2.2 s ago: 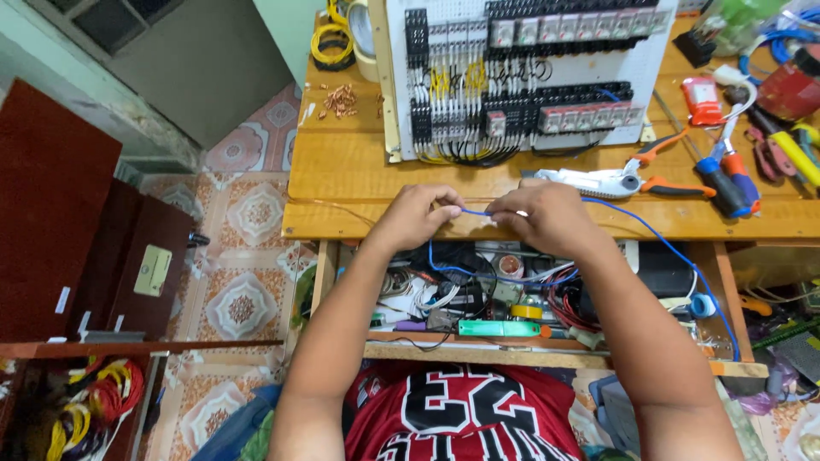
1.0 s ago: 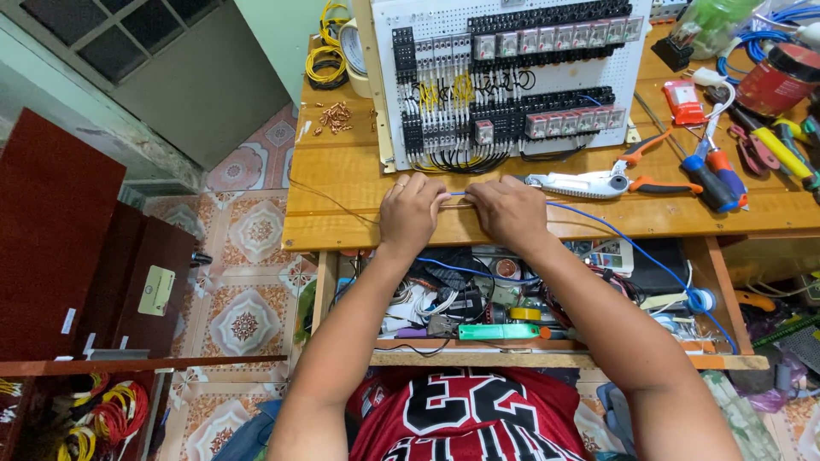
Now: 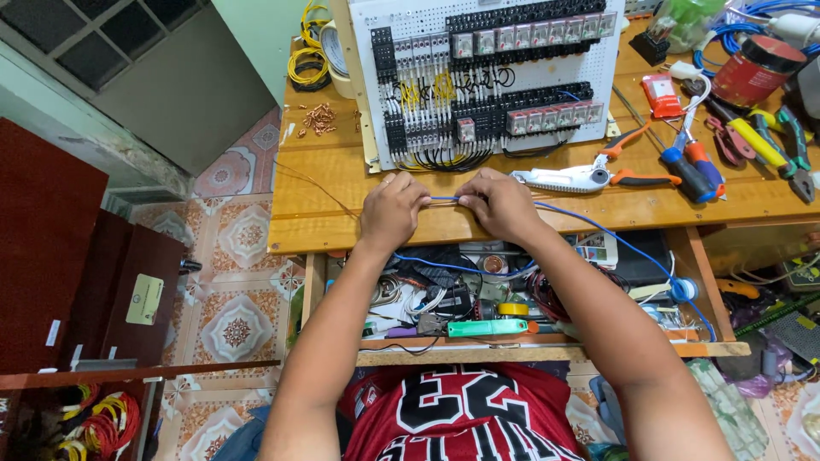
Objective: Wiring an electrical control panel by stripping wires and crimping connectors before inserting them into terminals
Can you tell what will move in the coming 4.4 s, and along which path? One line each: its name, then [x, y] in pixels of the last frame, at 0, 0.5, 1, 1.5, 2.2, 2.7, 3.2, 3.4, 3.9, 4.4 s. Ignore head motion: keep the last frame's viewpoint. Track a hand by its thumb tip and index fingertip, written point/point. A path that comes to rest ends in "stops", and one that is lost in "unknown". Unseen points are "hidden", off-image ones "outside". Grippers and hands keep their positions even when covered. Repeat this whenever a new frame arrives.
blue wire with partly bared copper core: [446, 199] [451, 204] [453, 205] [466, 206] [467, 206] [443, 207] [424, 206] [415, 207] [423, 206] [425, 213]
white and silver utility knife: [564, 178] [564, 178] [564, 178] [543, 176] [566, 148] [467, 195] [455, 206] [449, 209] [460, 209] [449, 226]
left hand: [429, 198]/[425, 197] [426, 205]/[423, 203] [420, 207]/[416, 205] [410, 209]/[415, 208] [410, 207]/[410, 206] [410, 208]/[409, 207] [408, 210]/[405, 206] [407, 210]/[405, 206] [414, 212]/[410, 194] [412, 197]/[414, 199]
right hand: [461, 200]/[461, 195] [469, 207]/[474, 202] [476, 210]/[481, 205] [527, 179]/[533, 153] [553, 148]/[548, 129] [450, 201]/[442, 185] [435, 201]/[436, 196] [429, 207]/[432, 201] [445, 194]/[422, 175] [433, 212]/[412, 187]

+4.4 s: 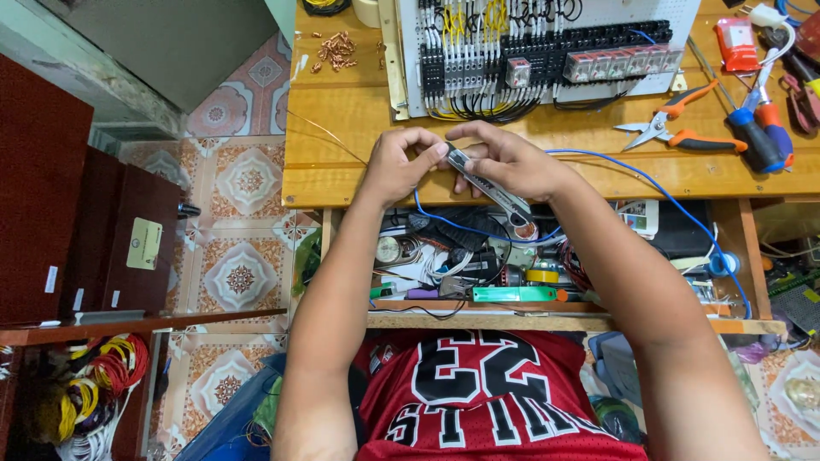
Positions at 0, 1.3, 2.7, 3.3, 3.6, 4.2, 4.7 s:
blue wire with partly bared copper core: [461, 169] [450, 158] [463, 158] [496, 155] [482, 155] [457, 162] [454, 162]
white and silver utility knife: [488, 184] [486, 158] [483, 161] [542, 127] [529, 143] [484, 153] [478, 159]
left hand: [448, 150]/[449, 152] [441, 141]/[441, 142] [435, 144]/[435, 142] [457, 174]/[446, 146] [446, 161]/[446, 148] [438, 166]/[441, 162] [444, 165]/[447, 161]
right hand: [470, 168]/[448, 137] [508, 167]/[482, 148] [505, 170]/[487, 152] [547, 147]/[543, 110] [524, 172]/[513, 131] [484, 162]/[471, 139] [484, 167]/[472, 151]

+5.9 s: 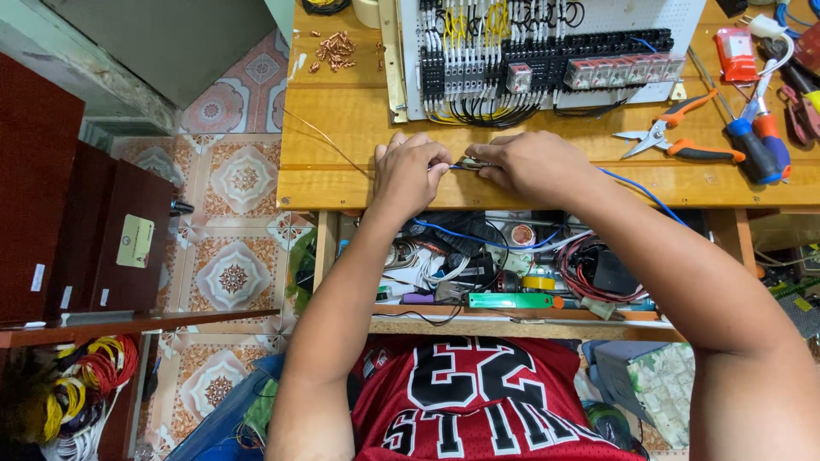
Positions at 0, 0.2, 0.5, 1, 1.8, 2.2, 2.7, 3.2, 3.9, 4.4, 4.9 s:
white and silver utility knife: [479, 164] [479, 163] [478, 164] [479, 164] [478, 166] [476, 167] [480, 167] [482, 167] [488, 164] [492, 164] [498, 163]
right hand: [485, 172]/[475, 158] [485, 172]/[474, 157] [484, 173]/[472, 157] [484, 171]/[477, 162] [486, 173]/[478, 166] [486, 172]/[480, 168] [491, 172]/[479, 164] [494, 174]/[485, 166] [500, 170]/[488, 160] [504, 171]/[490, 161] [511, 172]/[496, 160]

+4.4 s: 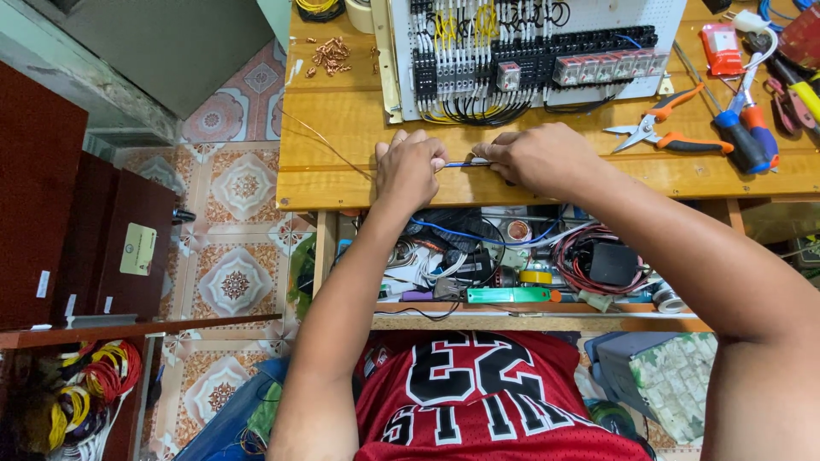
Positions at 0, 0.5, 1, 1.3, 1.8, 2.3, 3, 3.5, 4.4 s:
blue wire with partly bared copper core: [459, 164] [462, 163] [464, 164] [463, 164] [471, 163] [474, 163] stops
white and silver utility knife: [487, 160] [492, 159] [495, 161] [495, 160] [495, 159] [496, 159] [505, 159] stops
left hand: [439, 163]/[442, 167] [439, 162]/[441, 166] [439, 163]/[442, 167] [439, 163]/[440, 167] [457, 160]/[457, 165] stops
right hand: [499, 166]/[485, 157] [505, 168]/[490, 157] [507, 166]/[493, 158] [508, 166]/[495, 157] [505, 164]/[495, 156] [507, 165]/[495, 156] [518, 162]/[498, 149] [518, 162]/[504, 154] [522, 160]/[512, 155]

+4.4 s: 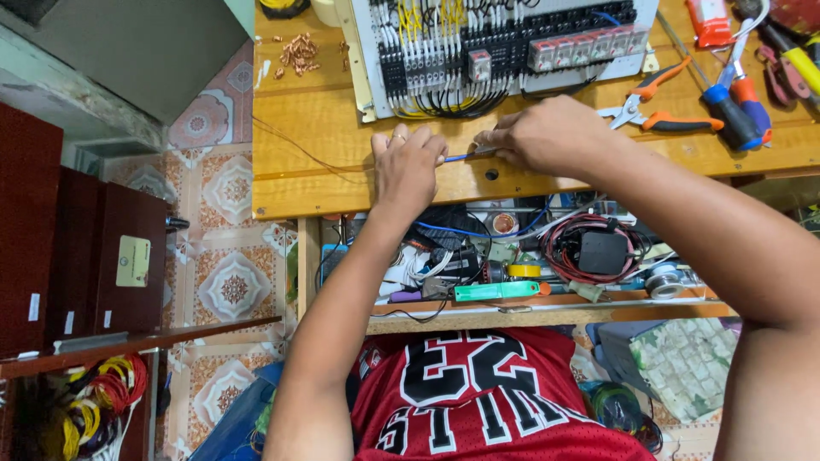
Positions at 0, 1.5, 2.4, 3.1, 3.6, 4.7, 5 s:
blue wire with partly bared copper core: [459, 156] [470, 156] [475, 155] [475, 156] [485, 156] [489, 154] [493, 153]
white and silver utility knife: [488, 150] [492, 152] [496, 151] [505, 152] [506, 152] [528, 150] [536, 151]
left hand: [440, 154]/[438, 160] [460, 150]/[455, 156] [459, 152]/[455, 157] [457, 152]/[453, 158] [472, 159]/[474, 156] [472, 152]/[473, 157] [471, 152]/[473, 157]
right hand: [501, 153]/[491, 148] [505, 156]/[495, 149] [509, 156]/[495, 145] [517, 156]/[507, 146] [515, 157]/[505, 147] [533, 165]/[509, 143] [541, 164]/[519, 143]

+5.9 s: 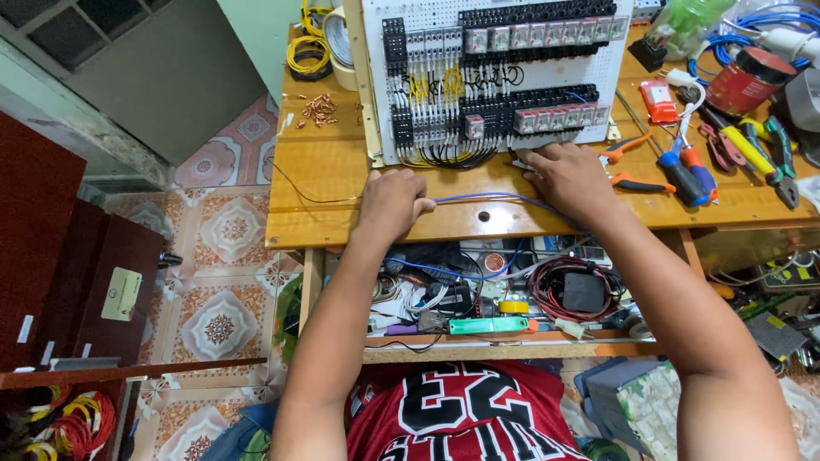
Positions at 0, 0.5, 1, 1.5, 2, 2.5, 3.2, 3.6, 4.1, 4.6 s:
blue wire with partly bared copper core: [474, 196] [468, 174] [466, 193] [453, 209] [457, 231] [464, 227] [469, 206] [469, 203] [474, 214] [479, 207]
white and silver utility knife: [536, 170] [556, 188] stops
left hand: [431, 204]/[420, 199] [448, 186]/[432, 184] [461, 192]/[448, 192] [444, 201]/[430, 205] [415, 167]/[407, 181] [431, 167]/[418, 180] [426, 173]/[408, 181] [448, 206]/[441, 203] [446, 202]/[436, 204] [436, 208]/[428, 208]
right hand: [528, 175]/[525, 158] [440, 242]/[429, 227] [412, 219]/[421, 229] [422, 237]/[432, 254] [499, 292]/[492, 295] [487, 239]/[483, 209] [493, 209]/[496, 210] [490, 209]/[491, 207] [498, 224]/[489, 214] [512, 210]/[506, 203]

